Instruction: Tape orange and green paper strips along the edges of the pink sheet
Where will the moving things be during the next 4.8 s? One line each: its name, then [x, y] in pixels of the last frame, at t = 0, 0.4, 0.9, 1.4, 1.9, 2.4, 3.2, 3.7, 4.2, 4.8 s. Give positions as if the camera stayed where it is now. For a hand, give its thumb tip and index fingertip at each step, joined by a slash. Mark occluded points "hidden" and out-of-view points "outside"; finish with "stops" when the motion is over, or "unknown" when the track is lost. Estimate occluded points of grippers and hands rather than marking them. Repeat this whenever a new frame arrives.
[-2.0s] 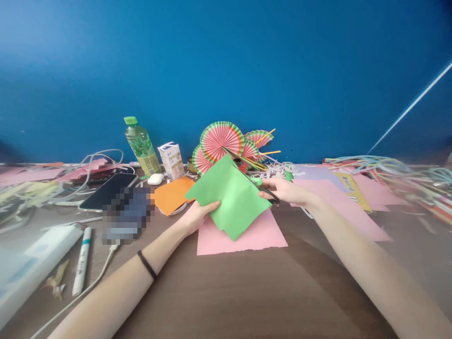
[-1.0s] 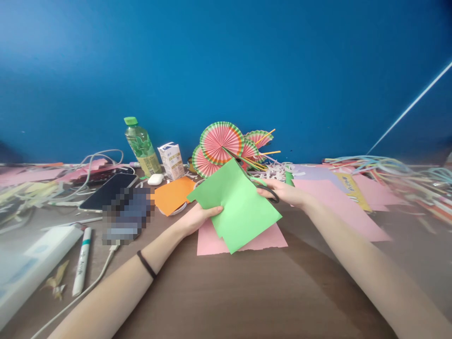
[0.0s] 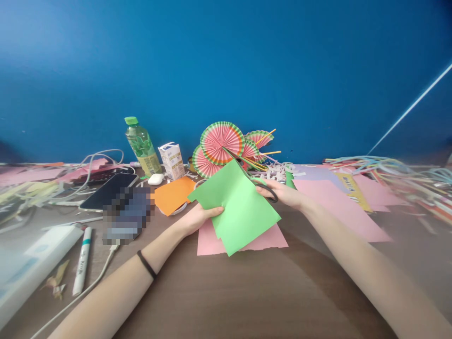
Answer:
green paper sheet: [234, 204] [235, 204] [234, 204] [233, 204] [232, 203] [226, 195] [213, 183] [213, 184] [213, 187] [213, 181]
black-handled scissors: [258, 185] [258, 184] [257, 185] [257, 185] [257, 185] [269, 187] [284, 193] [301, 174] [297, 199] [256, 218]
long green paper strip: hidden hidden hidden hidden hidden [259, 178] [270, 188] [275, 175] [271, 188] [271, 188]
left hand: [224, 209]/[226, 192] [224, 209]/[227, 194] [224, 208]/[227, 193] [224, 208]/[226, 191] [224, 209]/[226, 190] [218, 200]/[217, 186] [208, 191]/[206, 179] stops
right hand: [254, 189]/[243, 187] [253, 189]/[243, 186] [253, 191]/[243, 187] [253, 194]/[243, 186] [253, 194]/[244, 188] [265, 194]/[258, 175] [284, 199]/[273, 187] [301, 178]/[302, 157] [290, 205]/[287, 209] [256, 223]/[252, 227]

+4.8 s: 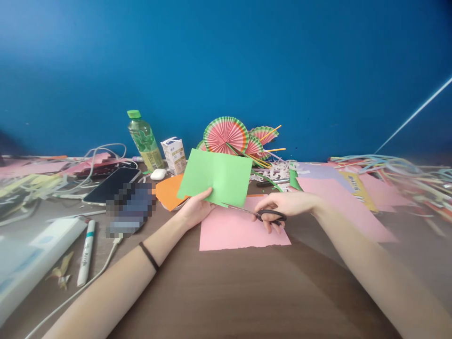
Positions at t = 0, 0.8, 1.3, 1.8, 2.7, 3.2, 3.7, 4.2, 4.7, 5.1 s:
black-handled scissors: [260, 215] [254, 212] [254, 211] [254, 211] [254, 209] [251, 211] [250, 210] [251, 210] [253, 208] [259, 204]
right hand: [260, 219]/[255, 223] [253, 219]/[248, 221] [255, 220]/[248, 218] [255, 219]/[250, 217] [254, 216]/[251, 220] [250, 218]/[248, 220] [252, 219]/[248, 220] [253, 220]/[248, 220] [255, 216]/[251, 216] [260, 212]/[256, 213]

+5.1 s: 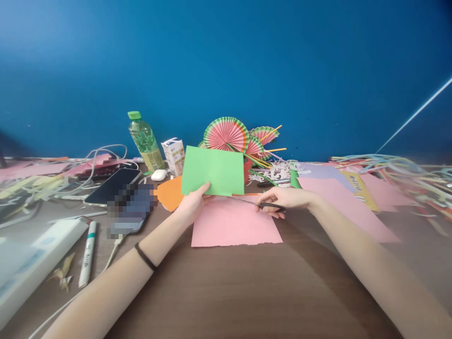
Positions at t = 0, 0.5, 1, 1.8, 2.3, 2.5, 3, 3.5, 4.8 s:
green paper sheet: [214, 171] [200, 162] [203, 155] [212, 170] [213, 171] [212, 170] [212, 166] [212, 163] [210, 163]
black-handled scissors: [260, 204] [244, 210] [231, 202] [233, 206] stops
left hand: [211, 183]/[206, 171] [205, 173]/[197, 162] [204, 171]/[199, 160] [211, 177]/[211, 166] stops
right hand: [262, 212]/[257, 214] [245, 220]/[241, 219] [228, 211]/[227, 209] [232, 215]/[226, 209] [231, 215]/[227, 211] stops

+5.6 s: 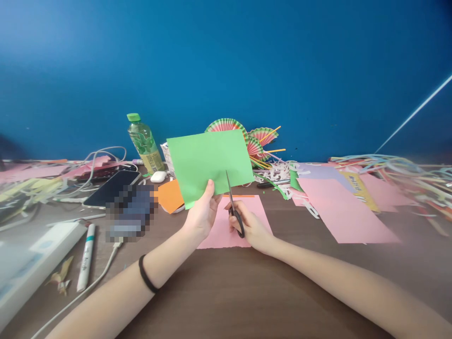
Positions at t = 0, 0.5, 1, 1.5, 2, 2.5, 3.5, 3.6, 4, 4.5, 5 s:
green paper sheet: [210, 165] [177, 147] [182, 162] [186, 175] [187, 179] stops
black-handled scissors: [232, 207] [235, 216] [235, 215] [236, 212] [253, 187] [248, 202] [255, 196] stops
long green paper strip: [278, 188] [278, 188] [278, 188] [278, 188] [278, 188] [278, 188] [274, 197] [272, 210] [256, 229] [257, 240] [260, 244]
short green paper strip: hidden hidden hidden hidden [237, 219] [237, 219] [231, 235] [228, 239] [224, 245] [221, 241] [213, 247]
pink sheet with orange edge: [228, 222] [228, 222] [228, 222] [228, 222] [228, 222] [228, 222] [228, 222] [228, 222] [235, 219] [239, 215] [238, 215]
left hand: [212, 180]/[210, 168] [175, 163]/[167, 151] unknown
right hand: [227, 218]/[227, 212] [225, 222]/[226, 211] [225, 221]/[226, 211] [227, 219]/[226, 211] [247, 185]/[242, 185] [255, 207]/[244, 200] [261, 190]/[254, 190] [256, 207]/[247, 202] [255, 231]/[249, 227] [256, 242]/[252, 241] [255, 246]/[251, 243]

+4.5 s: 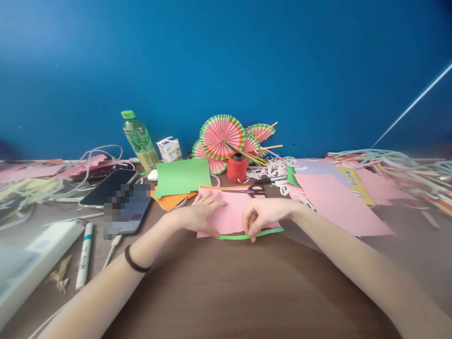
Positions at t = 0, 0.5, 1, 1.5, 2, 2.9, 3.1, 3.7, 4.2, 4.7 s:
short green paper strip: [218, 237] [210, 243] [205, 242] [206, 241] [206, 240] [206, 240] [206, 240] [205, 240] [206, 240] hidden
left hand: [218, 237]/[226, 202] [209, 245]/[224, 204] [211, 242]/[224, 205] [209, 241]/[225, 205] [207, 240]/[225, 205] unknown

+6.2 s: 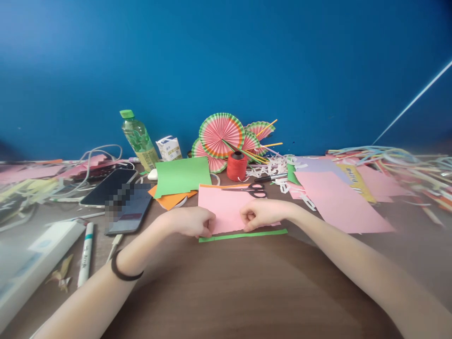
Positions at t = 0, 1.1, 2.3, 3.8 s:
white tape roll: [211, 180] [211, 180] [225, 188] [215, 186]
left hand: [207, 235]/[206, 235] [208, 196]/[208, 199] [201, 193]/[206, 190] [224, 194]/[223, 196]
right hand: [246, 232]/[251, 228] [224, 177]/[223, 180] [236, 184]/[233, 184] [233, 183]/[219, 177]

